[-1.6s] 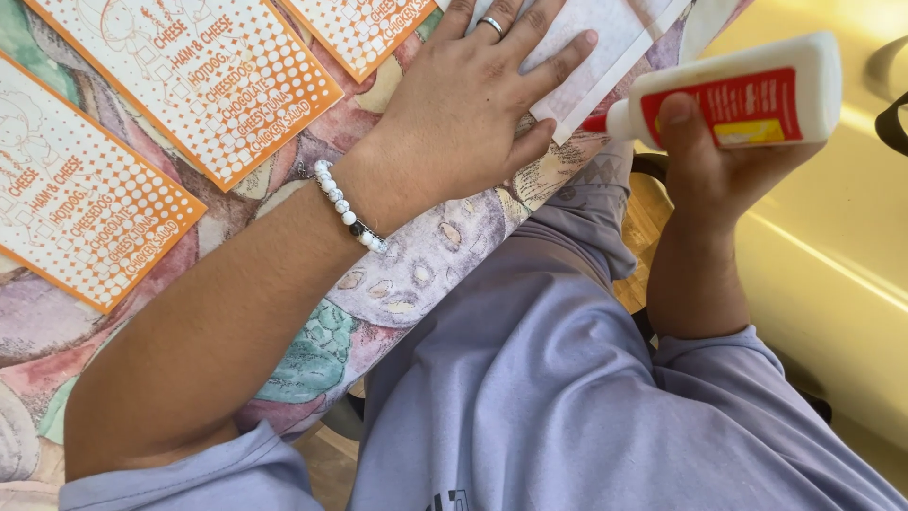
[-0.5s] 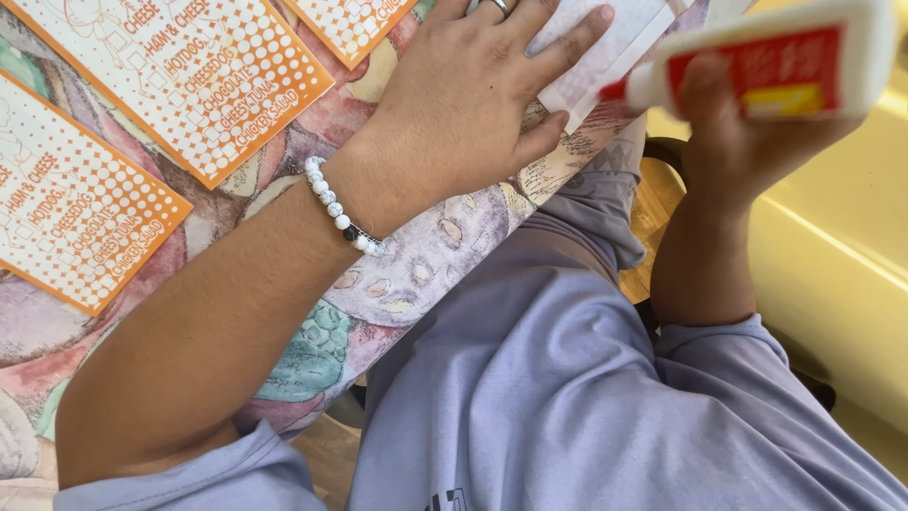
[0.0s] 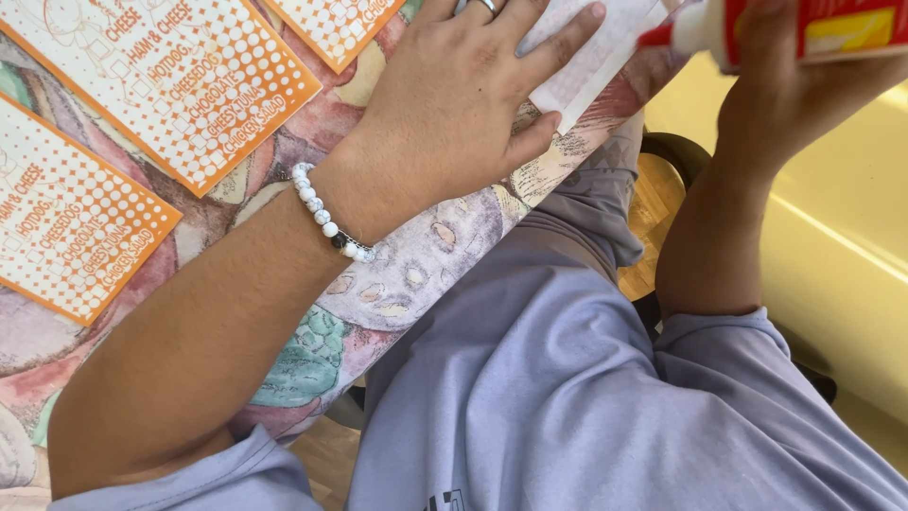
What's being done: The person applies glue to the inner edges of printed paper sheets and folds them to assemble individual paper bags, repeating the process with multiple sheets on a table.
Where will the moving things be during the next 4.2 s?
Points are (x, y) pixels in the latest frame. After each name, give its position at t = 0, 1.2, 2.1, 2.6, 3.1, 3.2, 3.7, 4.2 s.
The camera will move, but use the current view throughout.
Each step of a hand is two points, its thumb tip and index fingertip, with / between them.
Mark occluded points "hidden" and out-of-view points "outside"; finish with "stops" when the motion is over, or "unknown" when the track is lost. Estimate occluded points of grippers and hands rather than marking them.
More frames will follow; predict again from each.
white glue bottle with red label: (802, 28) (818, 21) (865, 62) (805, 91) (669, 120) (676, 115) (632, 157) (656, 147)
orange and white printed paper bag sheet: (582, 45) (591, 42) (591, 45) (518, 37) (515, 38) (522, 41) (524, 46) (525, 48)
left hand: (562, 116)/(596, 5) (562, 115)/(598, 7) (493, 65)/(547, 28) (562, 87)/outside (499, 151)/(464, 103) (495, 155)/(464, 105) (487, 156)/(465, 103) (487, 155)/(465, 109)
right hand: outside outside/(852, 15) outside/(884, 65) (765, 82)/(837, 85) (626, 117)/(710, 112) (630, 112)/(716, 106) (588, 153)/(680, 134) (624, 127)/(715, 116)

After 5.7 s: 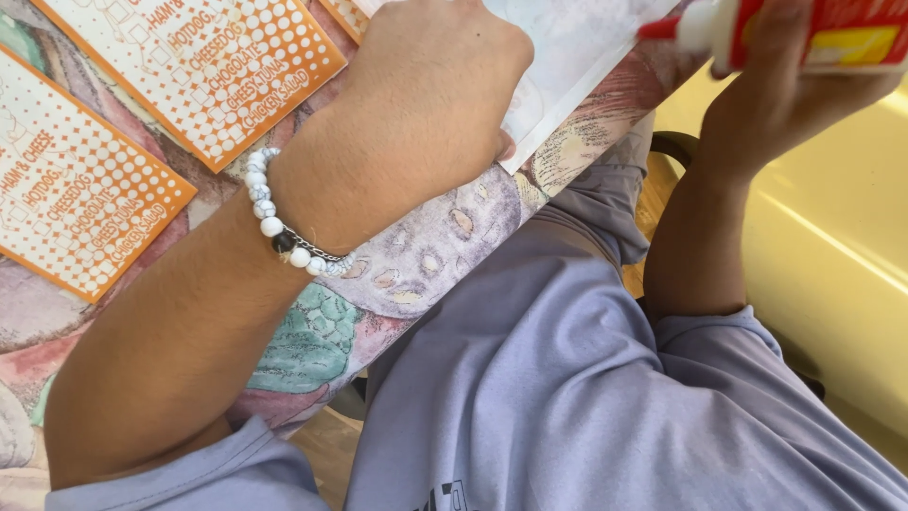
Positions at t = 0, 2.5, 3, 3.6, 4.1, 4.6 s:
orange and white printed paper bag sheet: (546, 43) (541, 7) outside (608, 44) (594, 66) (607, 84)
left hand: (504, 151)/(483, 98) (526, 126)/(592, 114) (526, 123)/(588, 120) (684, 256)/(637, 253) (517, 26)/outside (531, 55)/(533, 35)
right hand: outside/(840, 28) outside unknown

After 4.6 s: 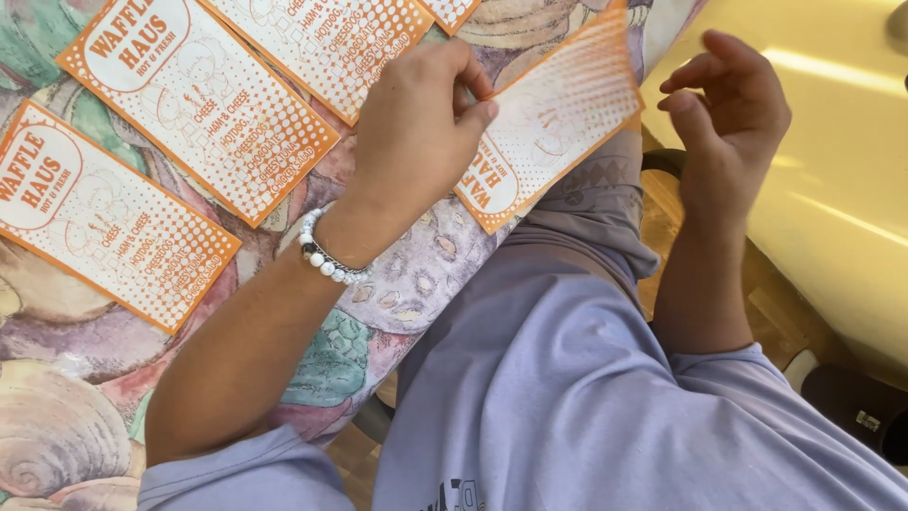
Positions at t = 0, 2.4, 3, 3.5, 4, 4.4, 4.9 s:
orange and white printed paper bag sheet: (550, 121) (571, 108) (567, 113) (577, 98) (574, 101) (549, 105) (536, 102)
left hand: (487, 109)/(481, 95) (500, 30)/(497, 9) (508, 44)/(488, 46) (456, 3)/(441, 19) (454, 56)/(440, 59) (519, 214)/(503, 131) (518, 214)/(483, 134)

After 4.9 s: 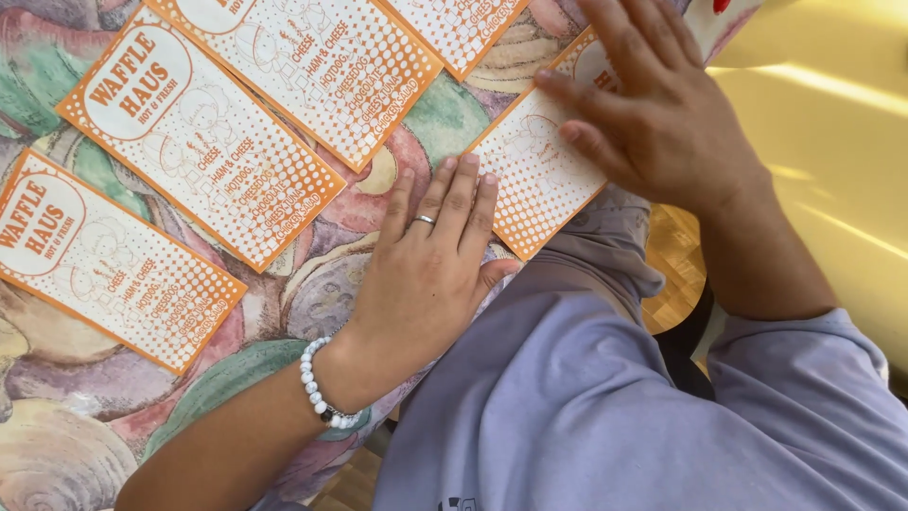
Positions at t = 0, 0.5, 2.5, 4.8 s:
orange and white printed paper bag sheet: (546, 149) (544, 143) outside hidden
left hand: (525, 265)/(491, 180) (523, 267)/(496, 186) (515, 304)/(551, 246) (510, 143)/(520, 71)
right hand: (563, 125)/(543, 79) (571, 119)/(545, 65) outside unknown

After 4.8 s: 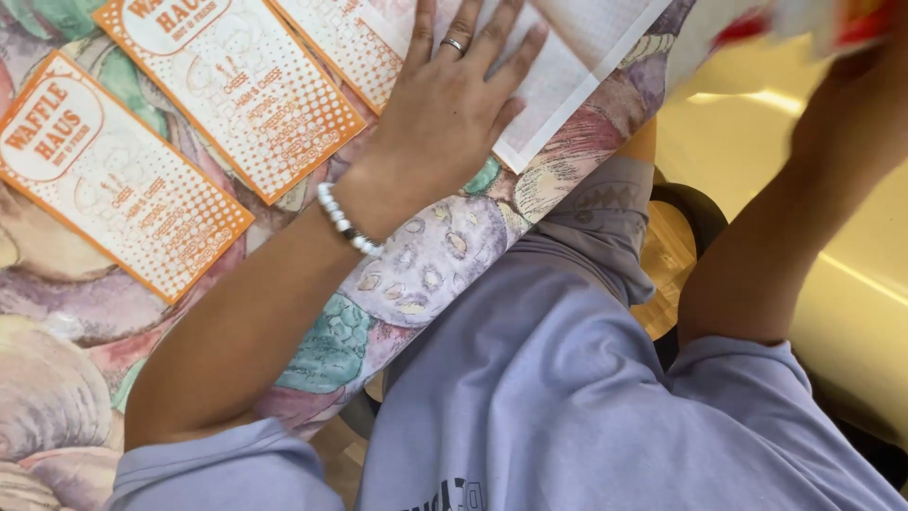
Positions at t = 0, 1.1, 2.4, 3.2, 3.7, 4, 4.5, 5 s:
white glue bottle with red label: hidden (641, 130) (667, 121) (733, 73) (731, 69) (656, 128) (688, 115) (803, 90)
orange and white printed paper bag sheet: (546, 50) (548, 71) (548, 77) (548, 83) (546, 80) (550, 79) (543, 79) (525, 83)
left hand: (528, 100)/(544, 31) (516, 144)/(554, 95) (518, 145)/(553, 96) (515, 147)/(557, 93) (515, 146)/(557, 94) (520, 144)/(556, 94) (528, 147)/(563, 90) unknown

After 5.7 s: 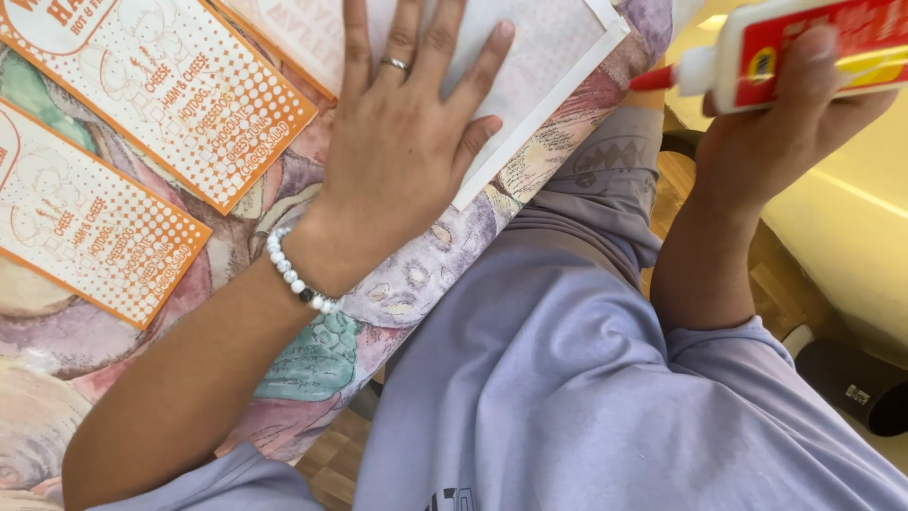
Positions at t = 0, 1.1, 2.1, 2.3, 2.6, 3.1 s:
white glue bottle with red label: (809, 51) (590, 181) (658, 121) (706, 68) (704, 63) (749, 35)
orange and white printed paper bag sheet: (461, 57) (470, 83) (475, 90) (478, 86) (476, 89) (467, 82)
left hand: (506, 120)/(508, 27) (453, 189)/(468, 115) stops
right hand: (812, 43)/(840, 32) (547, 178)/(589, 136) (624, 106)/(681, 77) (694, 59)/(753, 45) (709, 40)/(755, 29) (754, 13)/(783, 32)

